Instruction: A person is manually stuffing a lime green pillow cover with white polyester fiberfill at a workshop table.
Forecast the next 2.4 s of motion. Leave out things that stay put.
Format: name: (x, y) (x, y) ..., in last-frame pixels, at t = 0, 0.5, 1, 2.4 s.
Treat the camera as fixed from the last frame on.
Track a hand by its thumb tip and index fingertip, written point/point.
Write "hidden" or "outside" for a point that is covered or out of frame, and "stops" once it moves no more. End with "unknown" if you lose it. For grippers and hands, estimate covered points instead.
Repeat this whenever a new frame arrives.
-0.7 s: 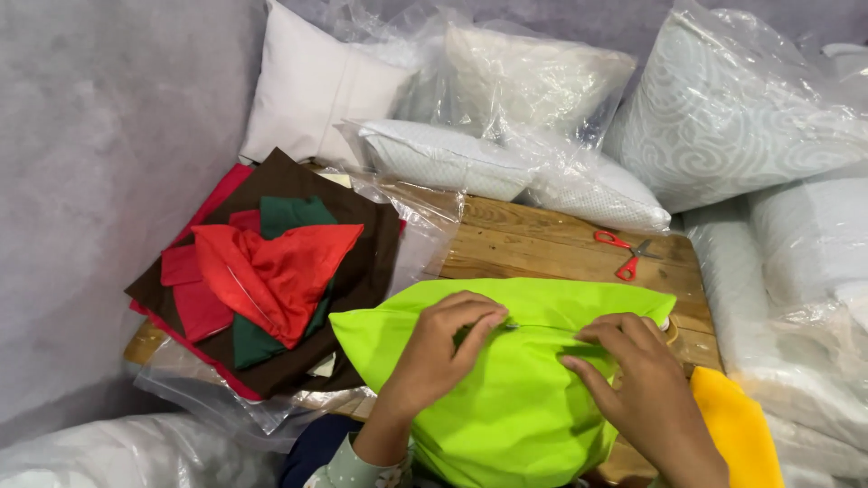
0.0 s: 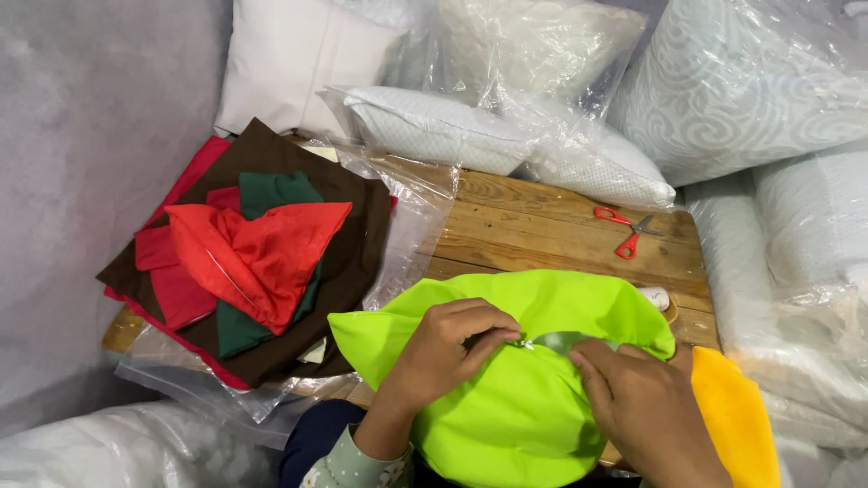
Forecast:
left hand: (517, 335)/(518, 333) (530, 372)/(523, 350) (517, 349)/(518, 335) (518, 362)/(516, 365)
right hand: (578, 366)/(575, 359) (553, 391)/(552, 315) (538, 382)/(561, 289) (543, 374)/(551, 379)

